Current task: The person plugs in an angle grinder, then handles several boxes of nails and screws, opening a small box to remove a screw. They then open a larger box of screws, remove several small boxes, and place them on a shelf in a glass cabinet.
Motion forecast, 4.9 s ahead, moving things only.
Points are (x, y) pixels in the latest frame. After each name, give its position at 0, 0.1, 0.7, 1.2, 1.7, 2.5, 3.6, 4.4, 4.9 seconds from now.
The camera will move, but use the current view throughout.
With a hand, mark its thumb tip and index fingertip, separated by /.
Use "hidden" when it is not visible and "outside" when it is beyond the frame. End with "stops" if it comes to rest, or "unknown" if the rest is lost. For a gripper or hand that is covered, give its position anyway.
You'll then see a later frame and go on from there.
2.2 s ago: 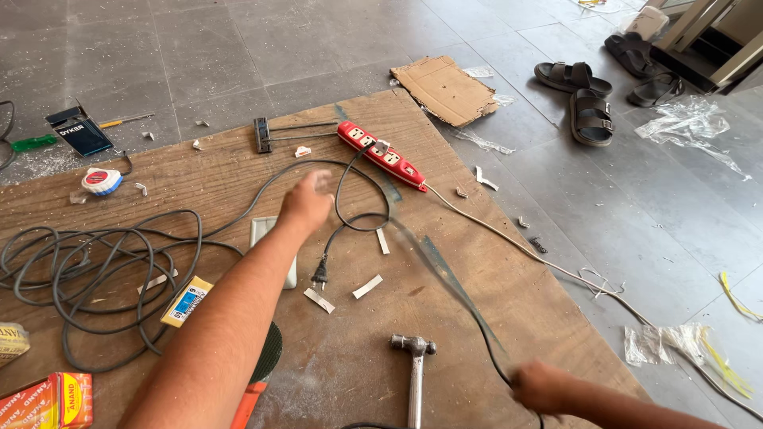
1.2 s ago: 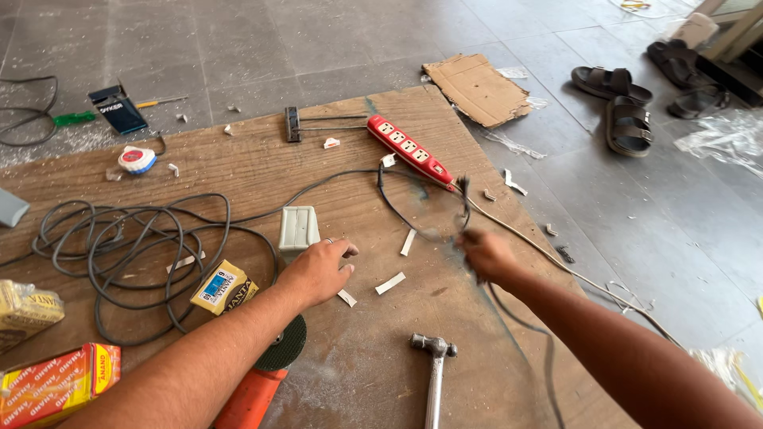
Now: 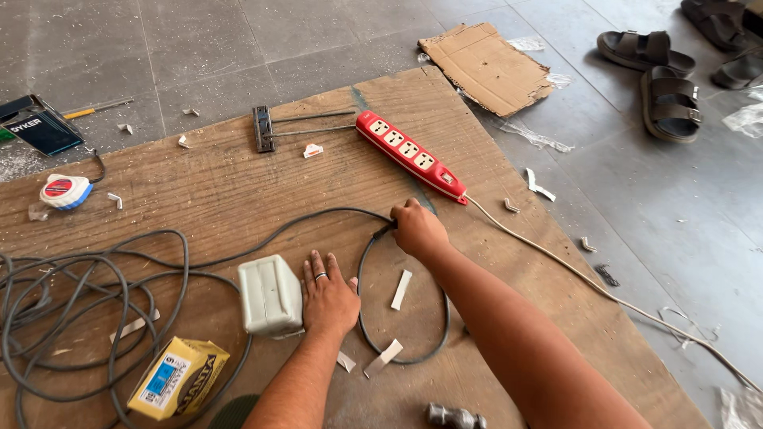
orange and black angle grinder: (236, 415) hidden hidden hidden hidden outside outside outside outside
grey power cord with plug: (391, 225) (393, 226) (413, 114) (400, 130) (399, 143) stops
left hand: (354, 279)/(325, 252) (362, 273)/(328, 248) (375, 275)/(331, 241) unknown
right hand: (396, 232)/(394, 214) (400, 224)/(401, 215) (416, 112)/(412, 102) (406, 129)/(396, 117) (437, 166)/(425, 145) outside/(331, 400) outside outside outside

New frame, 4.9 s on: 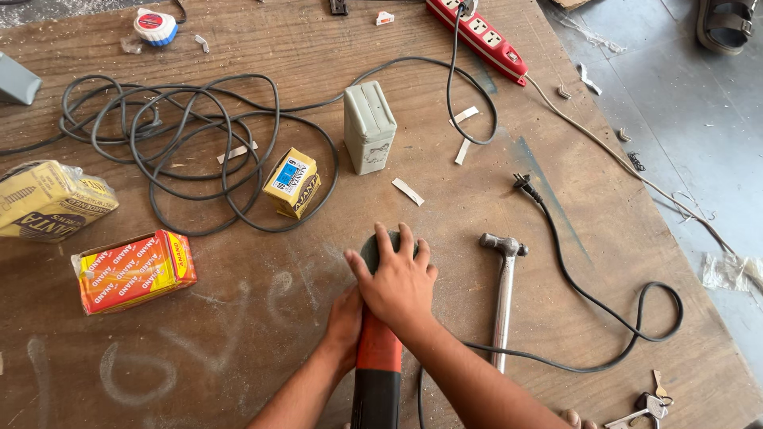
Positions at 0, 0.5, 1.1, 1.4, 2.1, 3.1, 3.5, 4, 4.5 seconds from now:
orange and black angle grinder: (379, 346) (375, 352) (372, 356) (374, 360) stops
left hand: (362, 279)/(386, 278) (360, 280)/(385, 282) (358, 278)/(390, 277) (371, 296)/(385, 277) (372, 318)/(377, 274) (373, 330)/(382, 277) stops
right hand: (349, 261)/(379, 229) (341, 270)/(365, 237) (349, 278)/(364, 241) (348, 287)/(361, 247) (354, 288)/(352, 238) (358, 298)/(350, 248) stops

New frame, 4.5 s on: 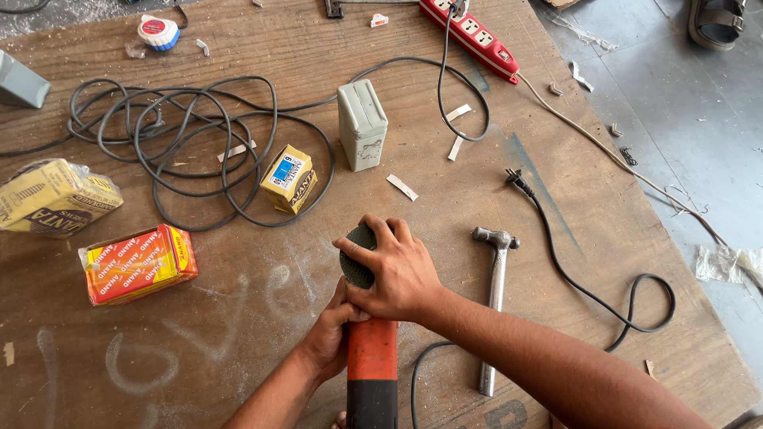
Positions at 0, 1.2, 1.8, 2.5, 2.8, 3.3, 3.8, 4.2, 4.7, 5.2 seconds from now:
orange and black angle grinder: (372, 350) (361, 284) (369, 272) (404, 260) (390, 239) (317, 258) (309, 144) hidden outside outside
black grinder power cord: (615, 315) (615, 315) (615, 315) (615, 315) (615, 315) (615, 315) (471, 82) (526, 12) (443, 55) (359, 59)
left hand: (363, 320)/(375, 266) (349, 259)/(323, 235) (333, 252)/(321, 220) (323, 236)/(351, 210) (303, 232)/(339, 221) (311, 241)/(325, 227) (308, 91)/(352, 67) unknown
right hand: (352, 291)/(339, 243) (355, 309)/(356, 291) (364, 316)/(385, 256) (424, 291)/(383, 266) (382, 282)/(411, 225) (403, 361)/(387, 320) (530, 93)/(532, 86) outside (561, 81)/(545, 85) (418, 153)/(410, 140)

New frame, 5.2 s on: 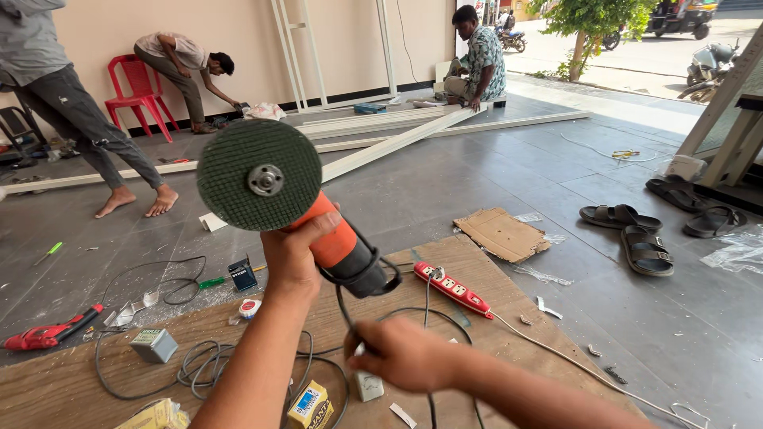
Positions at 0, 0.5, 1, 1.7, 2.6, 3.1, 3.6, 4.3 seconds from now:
orange and black angle grinder: (329, 236) (321, 237) (352, 239) (344, 258) (393, 294) (440, 311) (496, 333) (532, 384)
black grinder power cord: (348, 316) (357, 309) (371, 307) (367, 293) (420, 335) (479, 382) (527, 401) outside
left hand: (334, 216)/(313, 188) (317, 207)/(293, 187) (347, 210)/(326, 194) (349, 227)/(313, 211) (387, 263)/(394, 259) (427, 285)/(428, 289) (477, 332)/(474, 345) (317, 304)/(311, 300)
right hand: (364, 360)/(365, 354) (366, 353)/(371, 345) (362, 337)/(371, 340) (386, 348)/(373, 337) (424, 286)/(424, 286) (437, 371)/(461, 311) (495, 383)/(519, 357) (525, 421)/(562, 406)

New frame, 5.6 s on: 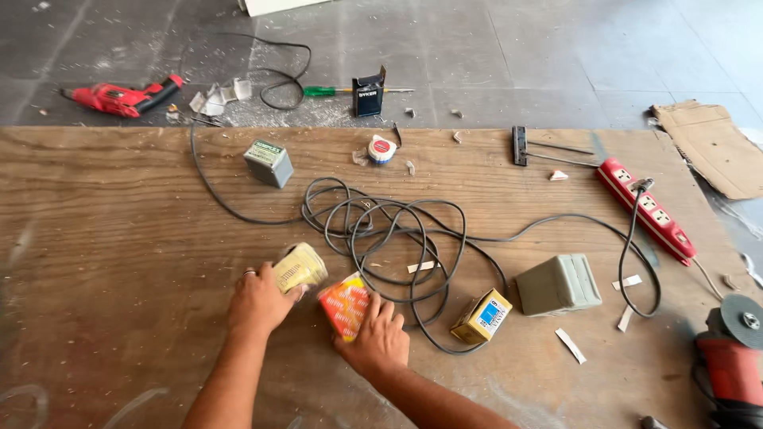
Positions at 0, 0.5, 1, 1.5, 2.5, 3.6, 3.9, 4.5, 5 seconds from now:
large pale yellow screw box: (297, 269) (287, 261) (289, 260) (278, 236) (278, 236) (278, 236) hidden hidden hidden
red and yellow Anand box: (346, 305) (327, 253) (329, 245) (329, 245) (329, 245) hidden hidden hidden hidden
small yellow Ajanta box with blue label: (482, 317) (482, 317) (456, 320) (232, 140) (81, 170) (206, 108) (210, 117) outside outside
grey box with green label: (268, 163) (268, 163) (268, 163) (268, 163) (292, 156) (223, 82) (233, 91) (18, 93) outside
left hand: (305, 286)/(271, 261) (311, 272)/(269, 283) (312, 263)/(273, 271) (241, 151)/(236, 158) (89, 135)/(92, 174) (169, 79)/(209, 113) (96, 138)/(135, 159) outside outside
right hand: (335, 341)/(377, 295) (310, 292)/(359, 245) (481, 321)/(441, 305) (249, 184)/(252, 138) (289, 168)/(288, 127) (214, 150)/(216, 75) (208, 146)/(220, 84) outside outside

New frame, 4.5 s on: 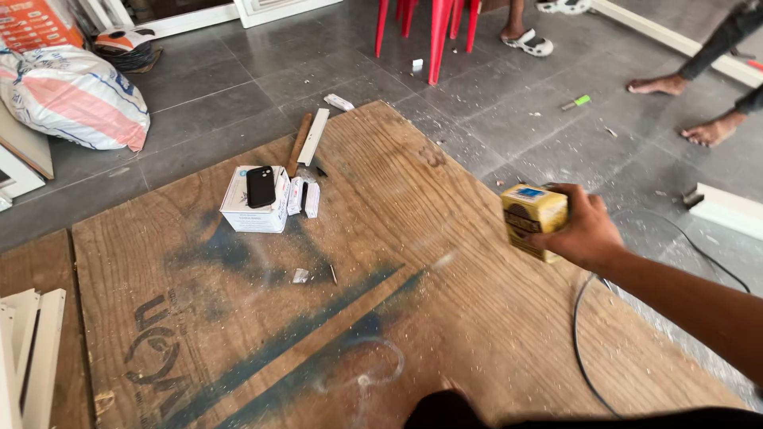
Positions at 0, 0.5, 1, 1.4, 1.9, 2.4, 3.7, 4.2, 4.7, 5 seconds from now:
small yellow Ajanta box with blue label: (533, 220) (391, 149) (370, 158) (367, 131) stops
grey box with green label: (484, 204) (406, 140) (388, 152) (389, 125) stops
small white carton: (312, 199) (312, 199) (312, 199) (312, 199) (321, 198) (326, 176) (313, 224) (308, 225) (297, 230) (302, 253)
small dark hardware piece: hidden hidden hidden hidden hidden hidden (340, 225) (321, 236) (312, 225) (307, 189)
left hand: (359, 325)/(326, 316) (300, 278)/(251, 275) (317, 243)/(260, 248) (320, 244)/(264, 252) (322, 241)/(264, 247) (311, 224)/(298, 231) (325, 258)/(315, 229) (333, 251)/(314, 232) (300, 234)/(316, 239) (301, 259)/(312, 265)
right hand: (530, 245)/(559, 185) (385, 170)/(406, 136) (365, 175)/(385, 147) (346, 140)/(367, 119) (326, 203)/(326, 196) (338, 182)/(343, 173) (332, 230)/(333, 230) (322, 234)/(318, 228) (315, 224)/(311, 228) (316, 195)/(307, 188)

